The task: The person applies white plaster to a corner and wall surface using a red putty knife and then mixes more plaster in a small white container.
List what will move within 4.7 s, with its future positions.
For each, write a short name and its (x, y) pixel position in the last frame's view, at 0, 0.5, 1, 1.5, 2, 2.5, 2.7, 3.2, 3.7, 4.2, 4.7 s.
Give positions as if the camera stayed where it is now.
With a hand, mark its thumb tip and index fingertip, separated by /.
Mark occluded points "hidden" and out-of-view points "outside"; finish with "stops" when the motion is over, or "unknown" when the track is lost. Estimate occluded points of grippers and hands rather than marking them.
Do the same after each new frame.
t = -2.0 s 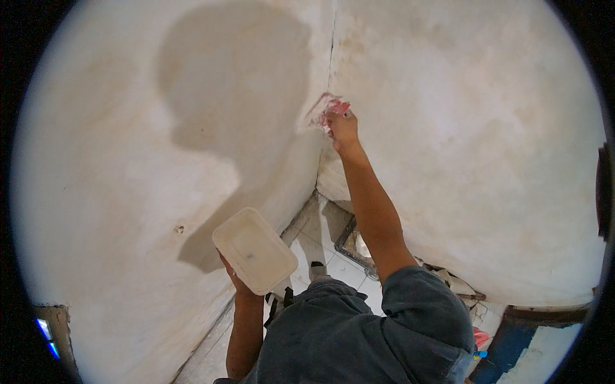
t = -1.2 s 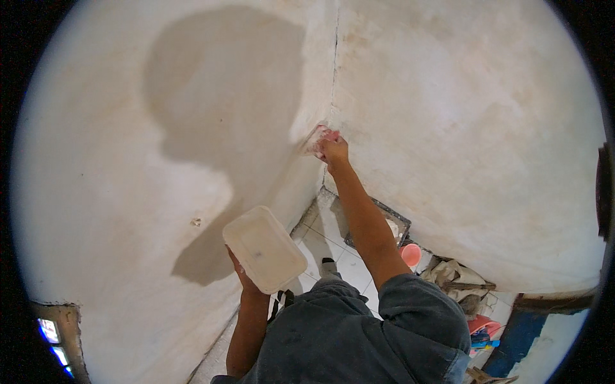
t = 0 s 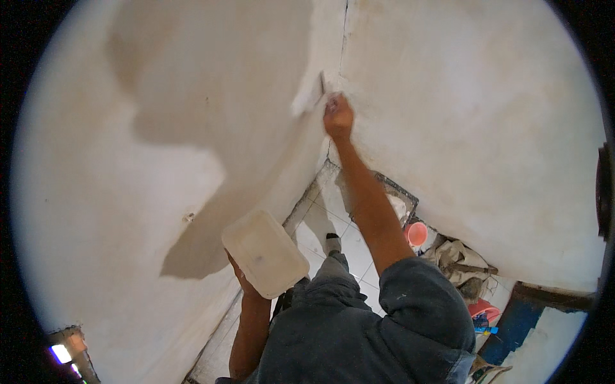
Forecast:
red putty knife: (327, 94) (337, 109) (322, 93) (343, 59) (294, 155) (302, 221) (303, 218) (295, 218) stops
white plastic plaster container: (265, 254) (255, 260) (262, 257) (259, 260) (260, 255) (282, 237) (284, 236) (298, 225) (300, 221) (293, 238) (260, 266)
left hand: (228, 251)/(245, 230) (218, 258)/(234, 236) (225, 253)/(245, 232) (223, 256)/(240, 235) (221, 249)/(243, 228) (241, 227)/(280, 204) (242, 225)/(283, 202) (253, 215)/(290, 187) (255, 223)/(290, 189) (249, 239)/(278, 205) (215, 270)/(243, 240)
right hand: (326, 107)/(329, 102) (336, 110)/(334, 110) (318, 107)/(325, 94) (349, 73)/(355, 62) (300, 171)/(304, 161) (310, 219)/(318, 183) (311, 218)/(318, 183) (305, 219)/(306, 181) (305, 217)/(302, 179) (302, 208)/(297, 184) (300, 214)/(300, 189)

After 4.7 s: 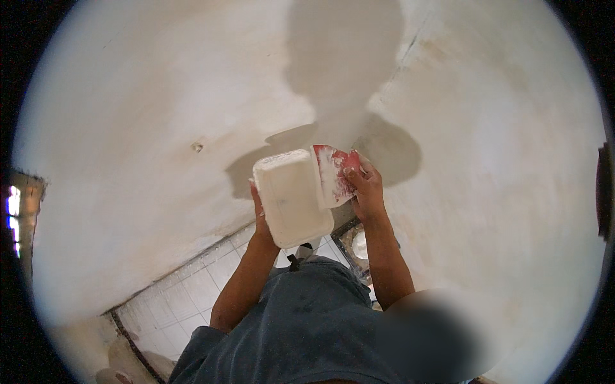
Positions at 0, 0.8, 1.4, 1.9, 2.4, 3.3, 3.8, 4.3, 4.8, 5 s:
red putty knife: (335, 173) (326, 180) (343, 152) (340, 151) (339, 161) (320, 163) (308, 168) (291, 171) (301, 165) (384, 139)
white plastic plaster container: (292, 198) (191, 307) (228, 284) (229, 287) (233, 286) (231, 283) (228, 287) (223, 288) stops
left hand: (248, 183)/(288, 170) (158, 287)/(201, 274) (202, 263)/(227, 258) (204, 267)/(231, 263) (208, 266)/(238, 263) (205, 263)/(229, 258) (201, 267)/(224, 262) (196, 268)/(219, 262) unknown
right hand: (347, 169)/(349, 155) (335, 180)/(339, 168) (357, 160)/(356, 155) (342, 162)/(344, 154) (346, 168)/(343, 165) (317, 176)/(324, 172) (306, 180)/(312, 173) (300, 182)/(311, 171) (312, 179)/(327, 163) (374, 154)/(381, 146)

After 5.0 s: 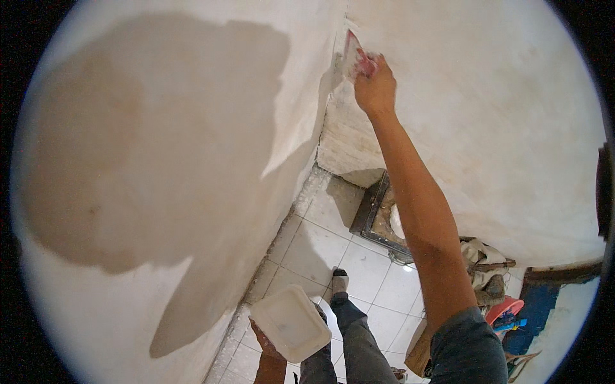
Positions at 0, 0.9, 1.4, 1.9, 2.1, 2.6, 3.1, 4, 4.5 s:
red putty knife: (357, 59) (322, 164) (291, 141) (356, 214) (385, 245) (382, 284) (384, 292) (404, 266) (338, 100)
white plastic plaster container: (290, 324) (288, 324) (287, 325) (291, 325) (296, 317) (318, 293) (331, 296) (314, 312) (266, 314)
right hand: (356, 78)/(358, 67) (326, 168)/(324, 166) (302, 146)/(307, 136) (357, 229)/(359, 219) (398, 247)/(396, 233) (401, 282)/(419, 215) (403, 289)/(424, 212) (442, 252)/(424, 205) (354, 104)/(354, 97)

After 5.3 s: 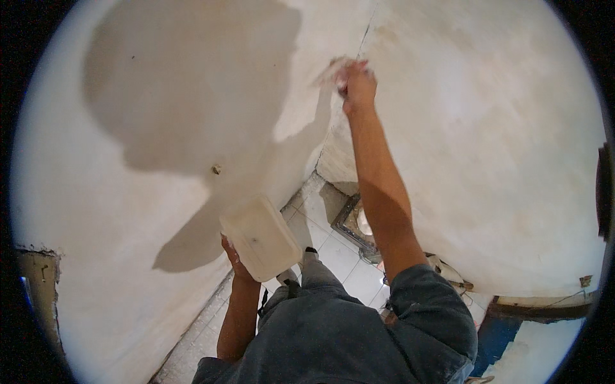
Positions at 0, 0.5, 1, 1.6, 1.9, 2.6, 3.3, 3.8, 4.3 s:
red putty knife: (336, 74) (329, 130) (329, 83) (332, 75) (355, 96) (355, 89) (327, 81) (319, 180) (315, 214)
white plastic plaster container: (260, 239) (258, 241) (262, 239) (261, 240) (268, 236) (257, 244) (248, 246) (271, 237) (287, 222)
left hand: (221, 235)/(240, 213) (220, 235)/(241, 217) (222, 234)/(243, 217) (223, 235)/(244, 217) (229, 231)/(250, 212) (220, 243)/(237, 222) (216, 242)/(236, 224) (237, 223)/(265, 212) (255, 206)/(290, 198)
right hand: (354, 64)/(349, 65) (341, 127)/(341, 122) (337, 83)/(340, 79) (343, 74)/(346, 75) (356, 101)/(364, 97) (353, 96)/(357, 90) (317, 97)/(324, 89) (332, 180)/(336, 168) (322, 208)/(336, 190)

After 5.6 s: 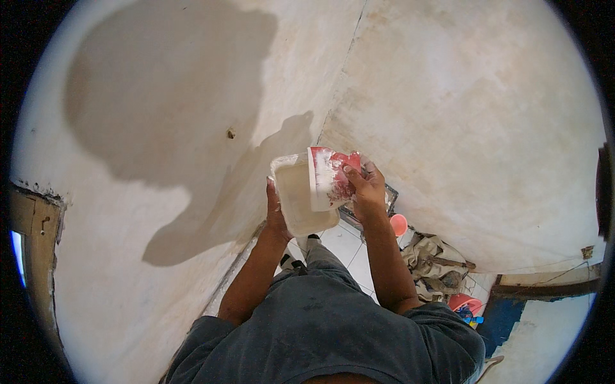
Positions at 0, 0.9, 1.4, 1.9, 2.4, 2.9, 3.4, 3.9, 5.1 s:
red putty knife: (333, 175) (352, 55) (357, 43) outside (373, 5) (376, 38) (342, 41) (318, 86) (370, 19)
white plastic plaster container: (301, 196) (295, 177) (293, 178) (295, 184) (302, 183) (298, 191) (291, 197) (299, 197) (297, 204)
left hand: (265, 179)/(304, 171) (248, 181)/(271, 164) (259, 166)/(278, 152) (257, 174)/(277, 159) (259, 175)/(283, 160) (260, 177)/(286, 165) (256, 185)/(283, 171) (263, 188)/(288, 173) (259, 195)/(285, 180)
right hand: (345, 169)/(348, 157) (360, 65)/(361, 63) (377, 36)/(373, 31) outside (359, 19)/(364, 16) (379, 45)/(380, 43) (351, 41)/(354, 39) (329, 92)/(333, 86) (370, 30)/(373, 17)

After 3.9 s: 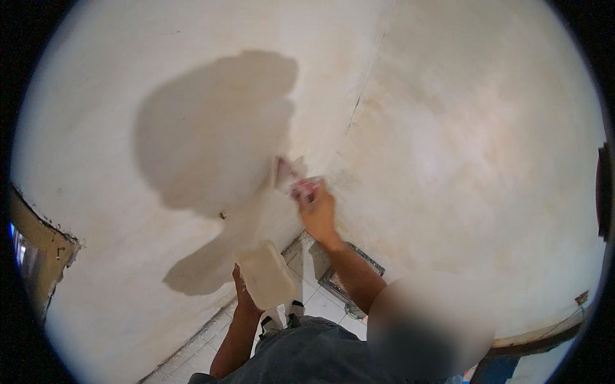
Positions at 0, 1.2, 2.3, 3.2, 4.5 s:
red putty knife: (294, 179) (340, 119) (277, 155) (316, 158) (362, 108)
white plastic plaster container: (266, 275) (262, 281) (247, 297) (244, 293) (241, 294)
left hand: (236, 262)/(260, 252) (230, 268)/(255, 259) (216, 281)/(240, 274) (216, 278)/(241, 269) (210, 282)/(235, 270)
right hand: (303, 186)/(307, 180) (337, 132)/(343, 116) (289, 170)/(286, 151) (315, 171)/(318, 167) (367, 114)/(367, 117)

